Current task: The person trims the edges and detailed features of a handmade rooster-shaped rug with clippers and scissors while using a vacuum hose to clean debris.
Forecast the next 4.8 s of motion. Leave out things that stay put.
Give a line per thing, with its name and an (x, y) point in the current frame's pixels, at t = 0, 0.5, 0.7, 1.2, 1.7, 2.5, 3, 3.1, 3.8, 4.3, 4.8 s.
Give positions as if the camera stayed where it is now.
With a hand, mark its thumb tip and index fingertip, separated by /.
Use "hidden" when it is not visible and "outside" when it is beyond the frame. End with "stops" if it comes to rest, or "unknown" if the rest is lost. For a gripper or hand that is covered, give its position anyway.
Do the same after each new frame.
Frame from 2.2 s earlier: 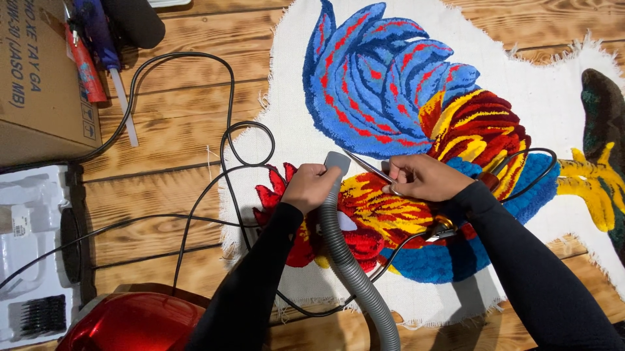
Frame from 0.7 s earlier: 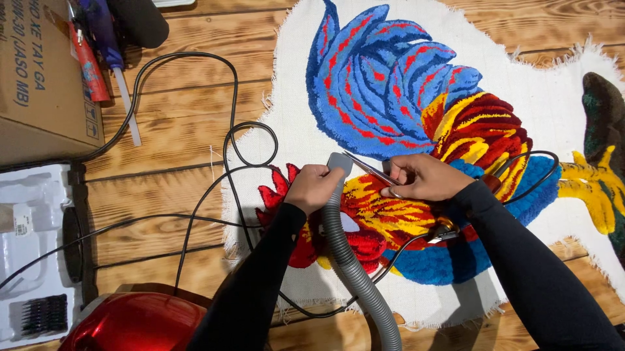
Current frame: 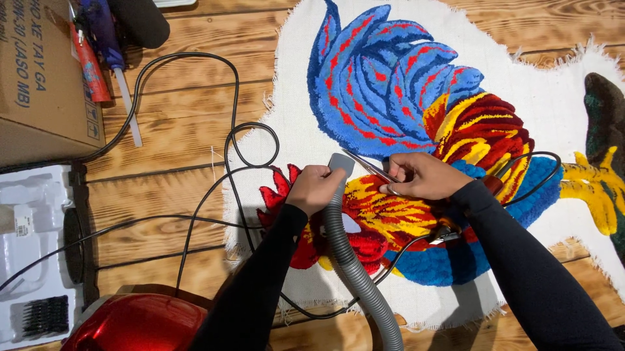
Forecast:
metal scissors: (374, 170) (375, 172) (374, 171) (374, 169) (374, 169) (371, 169) (373, 169) (373, 170) (374, 170) (396, 156) (388, 156)
left hand: (341, 174)/(337, 191) (342, 172)/(338, 190) (343, 172)/(338, 190) (342, 173)/(335, 192) (338, 169)/(333, 188) (337, 168)/(333, 188) (338, 168)/(333, 188) (338, 168)/(333, 188) (338, 167)/(333, 186) (335, 165)/(329, 181) (339, 166)/(333, 181)
right hand: (384, 191)/(401, 183) (383, 195)/(402, 187) (383, 193)/(402, 184) (383, 191)/(400, 183) (383, 189)/(398, 182) (381, 189)/(397, 182) (381, 188)/(395, 182) (381, 189)/(394, 183) (383, 193)/(400, 187) (409, 179)/(414, 169) (403, 175)/(408, 159)

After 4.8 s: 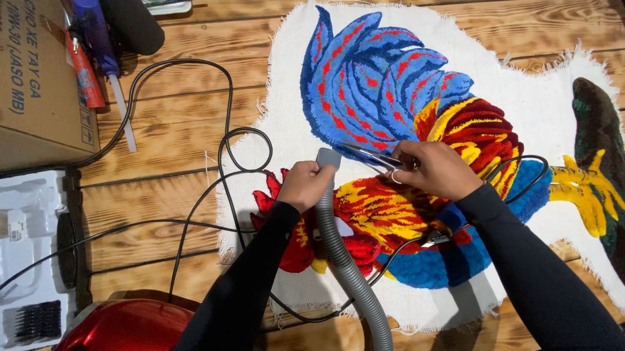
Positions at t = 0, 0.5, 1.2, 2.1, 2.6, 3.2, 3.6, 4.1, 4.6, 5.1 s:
metal scissors: (379, 158) (370, 135) (364, 133) stops
right hand: (394, 177)/(399, 161) (394, 142)/(392, 128) (389, 138)/(386, 125) (388, 144)/(389, 126) (386, 143)/(384, 127) (388, 144)/(383, 127) (388, 139)/(382, 125) (387, 141)/(389, 126) (386, 142)/(383, 127) (387, 138)/(383, 127)

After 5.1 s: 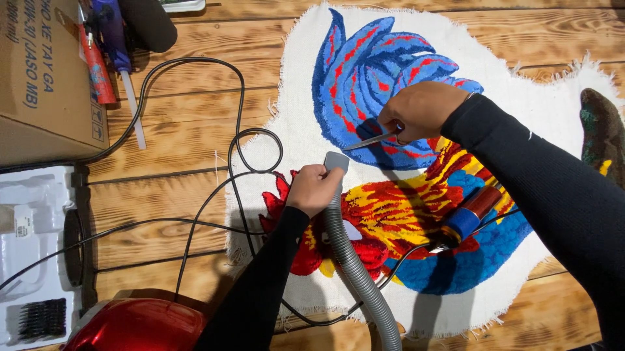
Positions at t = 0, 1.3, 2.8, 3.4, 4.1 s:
gray ribbed vacuum hose: (346, 258) (348, 258) (349, 259) (349, 259) (330, 253)
metal scissors: (376, 139) (381, 140) (377, 143) (377, 142) (374, 168)
left hand: (338, 172)/(331, 191) (337, 169)/(332, 187) (336, 169)/(330, 188) (337, 169)/(329, 188) (325, 158)/(318, 175)
right hand: (401, 144)/(397, 133) (408, 148)/(406, 132) (402, 149)/(397, 134) (406, 146)/(396, 136) (388, 185)/(403, 185)

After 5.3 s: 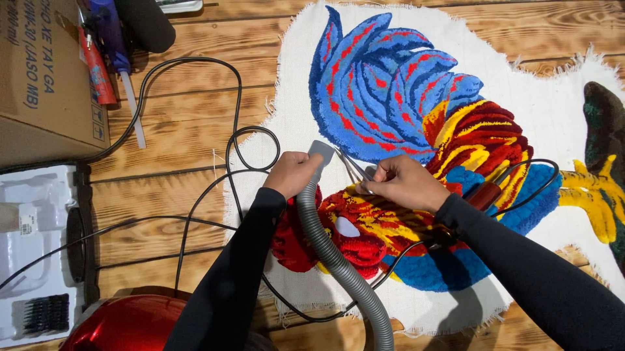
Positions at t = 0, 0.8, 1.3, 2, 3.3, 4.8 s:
right hand: (366, 187)/(384, 191) (363, 198)/(388, 195) stops

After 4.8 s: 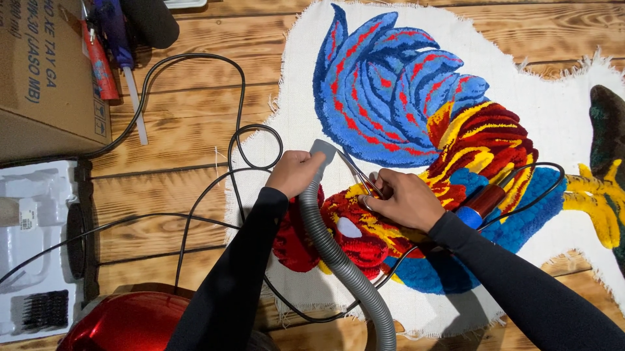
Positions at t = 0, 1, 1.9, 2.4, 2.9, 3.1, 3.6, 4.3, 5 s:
metal scissors: (361, 176) (362, 176) (361, 174) (361, 173) (361, 174) (362, 175) (372, 165) stops
right hand: (365, 200)/(386, 194) (364, 199)/(385, 194) (364, 199)/(389, 196) (364, 197)/(386, 195) (364, 194)/(381, 194) (364, 195)/(380, 195) (373, 171)/(392, 186) (379, 171)/(402, 179) (381, 178)/(396, 181)

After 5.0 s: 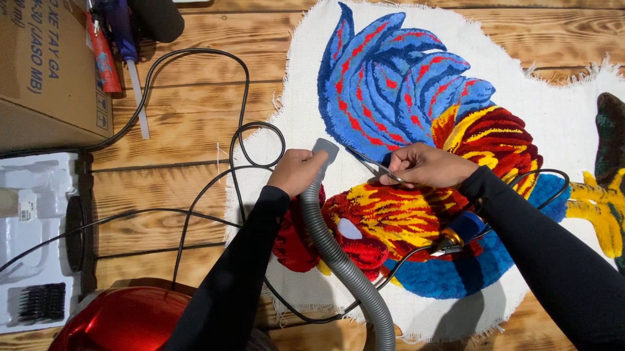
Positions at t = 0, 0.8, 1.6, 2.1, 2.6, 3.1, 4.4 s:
right hand: (385, 180)/(400, 184) (390, 181)/(405, 176) (373, 191)/(393, 185) (373, 194)/(399, 186) (376, 192)/(398, 181) (382, 186)/(395, 185) (376, 189)/(399, 181)

